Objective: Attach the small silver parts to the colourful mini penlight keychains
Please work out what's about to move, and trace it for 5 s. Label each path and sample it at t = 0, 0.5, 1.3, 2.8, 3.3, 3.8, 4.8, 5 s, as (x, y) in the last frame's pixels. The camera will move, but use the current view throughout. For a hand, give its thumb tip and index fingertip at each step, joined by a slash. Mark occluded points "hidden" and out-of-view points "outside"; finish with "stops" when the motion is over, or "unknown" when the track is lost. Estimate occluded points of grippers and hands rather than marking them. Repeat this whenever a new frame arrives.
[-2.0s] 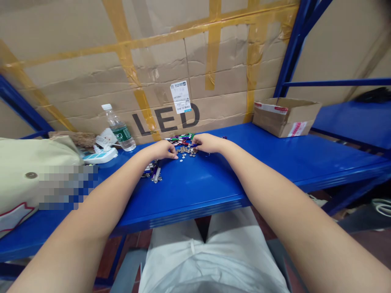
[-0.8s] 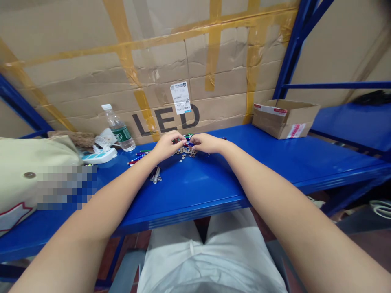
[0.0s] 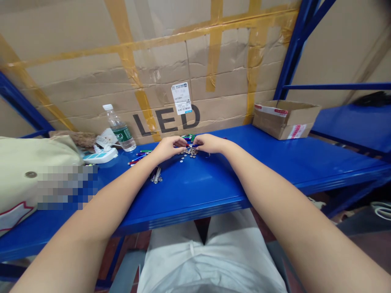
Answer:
left hand: (186, 149)/(187, 145) (188, 147)/(188, 141) (184, 157)/(185, 154) (183, 158)/(184, 158) (183, 151)/(185, 147) (186, 146)/(187, 139) (160, 150)/(160, 151) (164, 150)/(161, 152)

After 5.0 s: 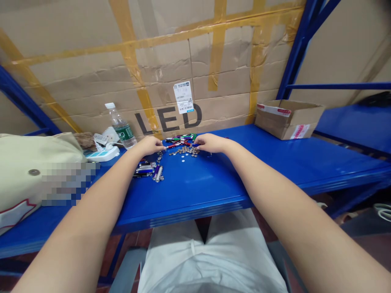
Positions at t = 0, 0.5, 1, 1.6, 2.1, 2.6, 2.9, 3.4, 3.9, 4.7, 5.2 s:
blue mini penlight keychain: (195, 146) (195, 146) (195, 144) (192, 144) (191, 143) (193, 137) (192, 138) (189, 140) (189, 139) (206, 113) (206, 114)
silver end cap with clasp: hidden (163, 151) (178, 138) (187, 144) (186, 143) (186, 137) (186, 138) (183, 140) (184, 138) (203, 110) (203, 111)
left hand: (166, 149)/(162, 151) (164, 153)/(156, 153) (180, 139)/(178, 141) (187, 145)/(188, 143) (186, 144)/(186, 143) (185, 133)/(186, 140) (184, 139)/(184, 144) (185, 141)/(182, 144) (186, 138)/(183, 144) (197, 152)/(196, 157) (210, 154)/(205, 156)
right hand: (197, 148)/(194, 147) (197, 148)/(194, 147) (197, 147)/(193, 147) (197, 147)/(193, 146) (195, 145)/(192, 147) (194, 139)/(191, 137) (194, 140)/(190, 138) (192, 142)/(190, 142) (191, 140)/(195, 146) (206, 116)/(204, 118) (207, 116)/(206, 120)

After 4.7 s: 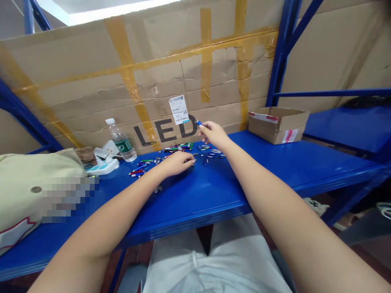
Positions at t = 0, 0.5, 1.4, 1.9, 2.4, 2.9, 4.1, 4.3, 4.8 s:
blue mini penlight keychain: (200, 125) (200, 125) (196, 144) (196, 137) (195, 143) (192, 147) stops
silver end cap with clasp: (197, 121) (197, 123) (191, 145) hidden hidden hidden hidden hidden hidden
left hand: (194, 162)/(193, 166) (206, 162)/(202, 164) (190, 149)/(189, 154) (191, 143)/(192, 144) (193, 149)/(187, 149) (192, 151)/(187, 153) (192, 151)/(189, 152) stops
right hand: (200, 127)/(199, 129) (201, 127)/(200, 130) (191, 147)/(195, 149) (191, 140)/(193, 142) (191, 144)/(192, 150) (190, 147)/(193, 153) (192, 145)/(195, 147) (192, 146)/(194, 148) (190, 143)/(194, 146)

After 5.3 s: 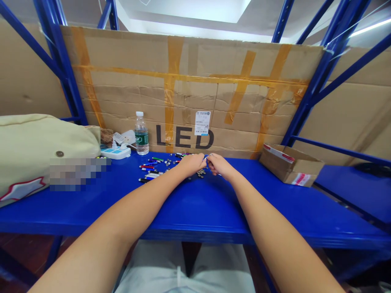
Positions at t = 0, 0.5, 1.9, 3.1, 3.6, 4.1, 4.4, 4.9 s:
blue mini penlight keychain: hidden hidden hidden hidden (193, 157) (201, 160) (199, 164) (197, 166)
left hand: (206, 160)/(201, 161) (204, 159)/(199, 160) (198, 148)/(196, 154) (156, 163)/(157, 162) (188, 155)/(188, 153) (181, 167)/(182, 168) (181, 167)/(183, 167) (188, 167)/(190, 163)
right hand: (207, 159)/(210, 161) (203, 165)/(210, 168) (213, 157)/(211, 156) (205, 164)/(205, 166) (197, 163)/(196, 158) (203, 164)/(201, 163) (201, 167)/(200, 167) (199, 171)/(198, 171)

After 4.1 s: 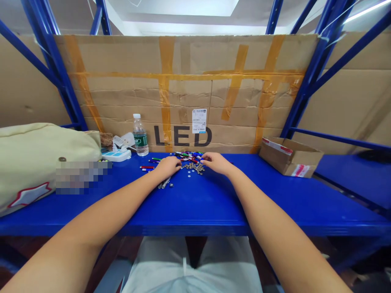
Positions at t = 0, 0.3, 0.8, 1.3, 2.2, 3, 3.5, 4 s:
blue mini penlight keychain: (199, 158) (198, 161) (196, 164) (196, 164) (199, 167) (201, 162) (195, 160) (195, 160)
left hand: (180, 166)/(181, 166) (181, 166)/(182, 165) (187, 165)/(189, 161) (192, 166)/(196, 163) (181, 167)/(184, 169) (186, 165)/(186, 166) (192, 160)/(192, 160) (187, 157)/(190, 156)
right hand: (201, 161)/(200, 160) (199, 164)/(199, 164) (198, 168)/(197, 168) (199, 168)/(195, 167) (201, 171)/(197, 167) (203, 165)/(197, 162) (195, 166)/(194, 163) (197, 165)/(195, 162)

